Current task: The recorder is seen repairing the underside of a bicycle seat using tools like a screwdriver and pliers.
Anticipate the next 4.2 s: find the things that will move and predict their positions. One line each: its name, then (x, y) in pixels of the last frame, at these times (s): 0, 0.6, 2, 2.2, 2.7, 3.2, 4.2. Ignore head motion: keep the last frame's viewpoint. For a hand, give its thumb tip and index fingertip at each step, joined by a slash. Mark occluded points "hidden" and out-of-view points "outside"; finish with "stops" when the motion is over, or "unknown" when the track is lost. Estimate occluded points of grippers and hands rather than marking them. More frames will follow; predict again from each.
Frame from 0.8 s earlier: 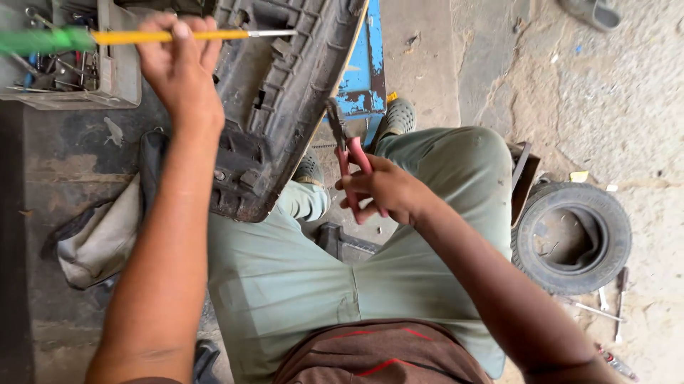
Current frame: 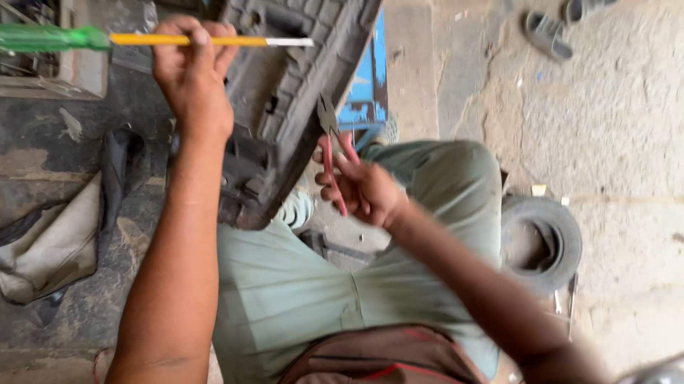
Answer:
screwdriver with green handle and yellow shaft: (144, 39) (152, 46) (317, 38) (259, 20) (180, 44) (185, 48) (323, 29)
red-handled pliers: (335, 149) (340, 168) (459, 40) (456, 51) (340, 146) (336, 144) (340, 186)
black ribbed plastic seat base: (283, 96) (281, 95) (277, 109) (289, 88) (283, 84) (280, 87) (271, 87)
left hand: (207, 33)/(199, 28) (203, 40)/(195, 33) (335, 60)/(329, 59) (298, 47)/(295, 45) (224, 36)/(220, 34) (231, 42)/(227, 39) (331, 43)/(329, 39)
right hand: (341, 154)/(323, 158) (343, 186)/(347, 165) (495, 75)/(485, 17) (421, 121)/(436, 67) (335, 156)/(333, 157) (325, 151)/(327, 155) (338, 212)/(334, 202)

